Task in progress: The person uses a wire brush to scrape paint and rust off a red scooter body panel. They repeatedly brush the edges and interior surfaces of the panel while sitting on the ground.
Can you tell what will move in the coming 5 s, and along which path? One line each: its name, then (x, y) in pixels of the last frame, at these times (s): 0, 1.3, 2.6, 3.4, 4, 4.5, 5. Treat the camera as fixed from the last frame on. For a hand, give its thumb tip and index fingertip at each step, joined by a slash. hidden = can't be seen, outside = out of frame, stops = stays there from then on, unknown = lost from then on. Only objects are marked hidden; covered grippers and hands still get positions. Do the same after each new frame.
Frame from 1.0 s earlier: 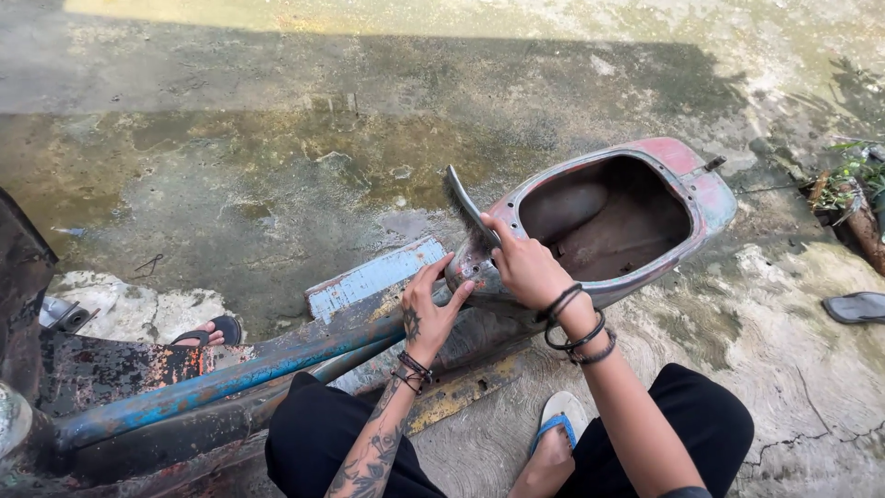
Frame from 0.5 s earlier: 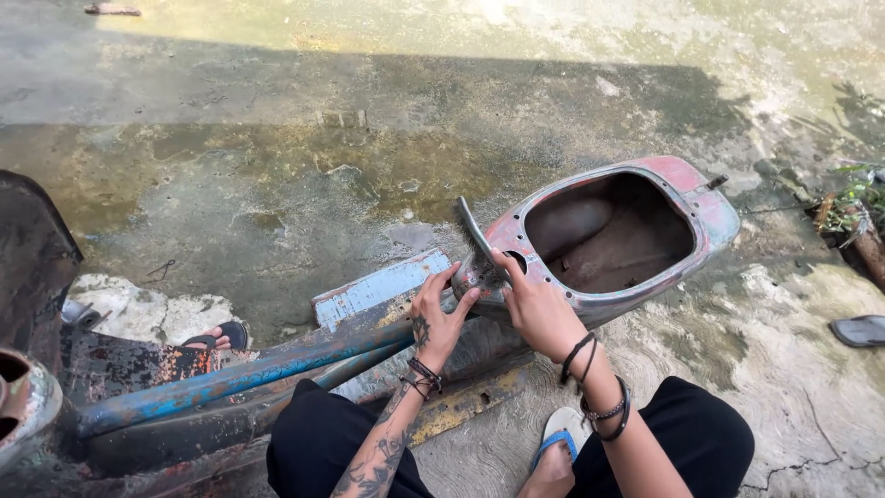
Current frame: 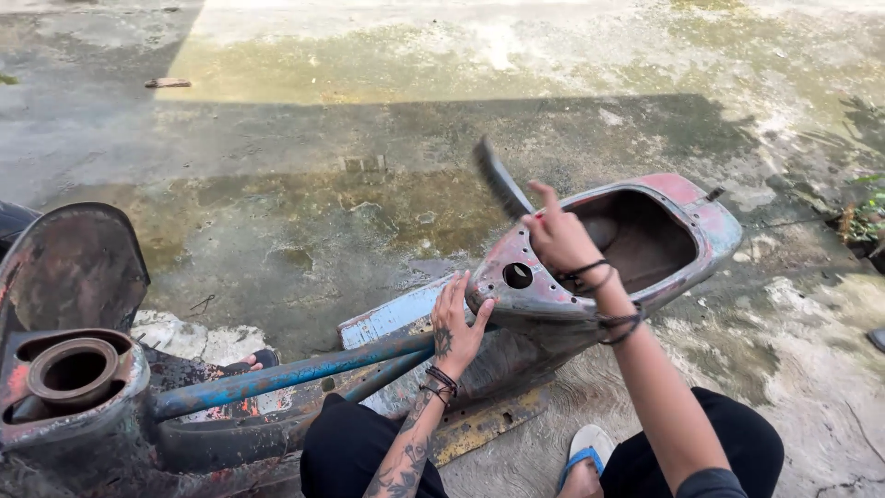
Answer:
wire brush with red handle: (514, 195) (510, 310) (523, 391) (501, 385) (457, 359) (478, 354) (482, 394)
left hand: (492, 296)/(468, 270) (413, 338)/(423, 352) (428, 346)/(418, 338) (437, 351)/(414, 337) (437, 350)/(417, 340) (434, 348)/(414, 336) (436, 345)/(415, 331)
right hand: (526, 220)/(528, 187) (515, 357)/(521, 323) (525, 417)/(533, 407) (506, 407)/(516, 403) (466, 383)/(471, 376) (480, 365)/(485, 357) (499, 421)/(500, 413)

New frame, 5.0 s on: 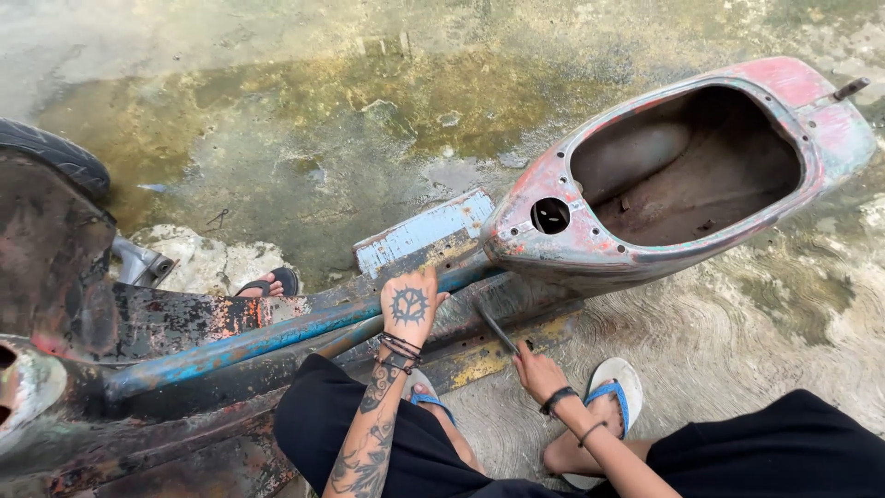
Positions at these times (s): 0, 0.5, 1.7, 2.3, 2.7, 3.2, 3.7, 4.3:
wire brush with red handle: (499, 331) (484, 308) (505, 325) (488, 318) (527, 334) (504, 348) (569, 325) (539, 351)
right hand: (515, 360)/(517, 350) (492, 337)/(496, 322) (516, 357)/(522, 345) (500, 351)/(503, 336) (530, 361)/(538, 354) (515, 380)/(518, 368) (581, 364)/(587, 355) (552, 388)/(563, 385)

